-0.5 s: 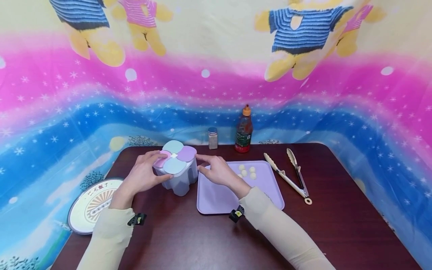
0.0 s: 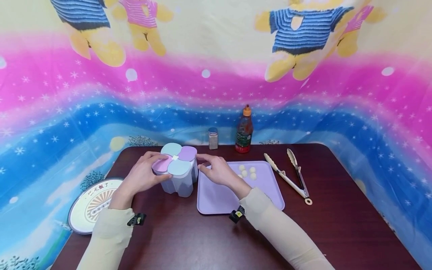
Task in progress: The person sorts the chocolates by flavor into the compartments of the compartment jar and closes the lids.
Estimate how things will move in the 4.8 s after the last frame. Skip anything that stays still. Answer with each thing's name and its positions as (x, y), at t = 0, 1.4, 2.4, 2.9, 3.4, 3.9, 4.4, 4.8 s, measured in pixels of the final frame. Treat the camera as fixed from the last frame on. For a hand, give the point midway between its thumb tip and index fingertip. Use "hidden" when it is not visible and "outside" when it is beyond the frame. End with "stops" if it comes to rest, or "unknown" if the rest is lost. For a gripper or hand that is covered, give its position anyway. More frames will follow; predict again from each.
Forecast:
right hand: (198, 161) (193, 167) (191, 169) (190, 168) (192, 166) (205, 163) (221, 160) (237, 159)

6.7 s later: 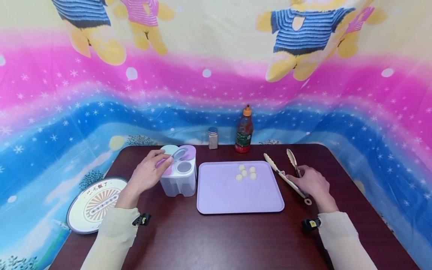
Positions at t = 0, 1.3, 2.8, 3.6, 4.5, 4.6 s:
cream and steel tongs: (290, 175) (291, 174) (290, 169) (281, 173) (274, 181) (275, 181)
right hand: (296, 172) (300, 179) (299, 172) (288, 176) (284, 185) (284, 185)

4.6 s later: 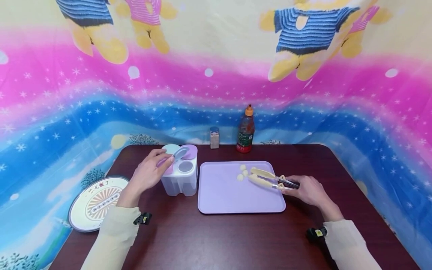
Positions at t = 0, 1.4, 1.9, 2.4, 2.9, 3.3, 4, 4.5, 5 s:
cream and steel tongs: (277, 181) (274, 178) (265, 173) (254, 172) (241, 168) (230, 167) (216, 167) (215, 168) (223, 167)
white chocolate ball: (254, 176) (249, 169) (240, 163) (229, 160) (215, 157) (203, 157) (189, 161) (188, 174) (187, 188)
right hand: (286, 186) (282, 182) (274, 179) (264, 176) (250, 173) (239, 171) (225, 172) (224, 172) (233, 171)

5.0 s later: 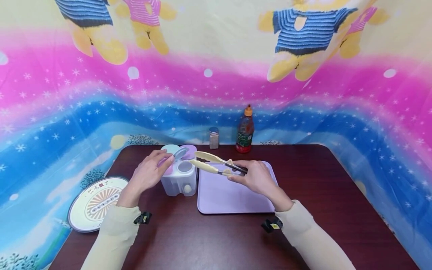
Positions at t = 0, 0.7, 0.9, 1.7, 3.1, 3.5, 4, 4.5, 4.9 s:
cream and steel tongs: (223, 167) (246, 171) (248, 172) (257, 182) (254, 183) (248, 177) (238, 171) (225, 167) (216, 166)
white chocolate ball: (239, 178) (239, 178) (239, 178) (239, 177) (233, 175) (226, 169) (215, 162) (201, 159) (192, 159)
right hand: (232, 171) (256, 176) (258, 177) (267, 185) (264, 187) (258, 182) (248, 176) (235, 172) (226, 171)

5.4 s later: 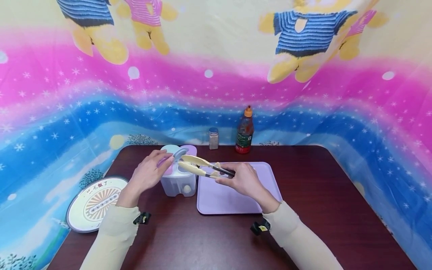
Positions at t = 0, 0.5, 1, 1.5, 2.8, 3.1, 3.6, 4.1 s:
cream and steel tongs: (211, 169) (218, 168) (240, 168) (256, 171) (265, 184) (265, 184) (260, 181) (251, 177)
white chocolate ball: (186, 162) (187, 186) stops
white chocolate ball: hidden hidden hidden hidden (244, 174) (244, 175) (237, 171) (226, 167)
right hand: (219, 173) (227, 172) (249, 175) (265, 177) (275, 189) (275, 189) (269, 186) (260, 183)

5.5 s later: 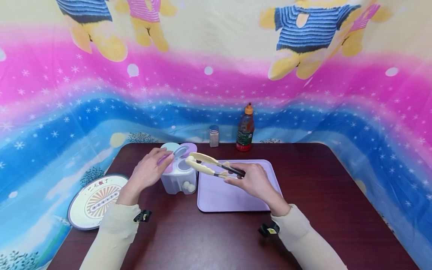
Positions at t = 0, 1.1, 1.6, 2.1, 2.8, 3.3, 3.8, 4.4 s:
cream and steel tongs: (218, 167) (218, 167) (240, 164) (256, 164) (259, 171) (258, 174) stops
white chocolate ball: (191, 158) (185, 185) stops
right hand: (229, 173) (228, 172) (248, 169) (266, 171) (269, 175) (268, 178) stops

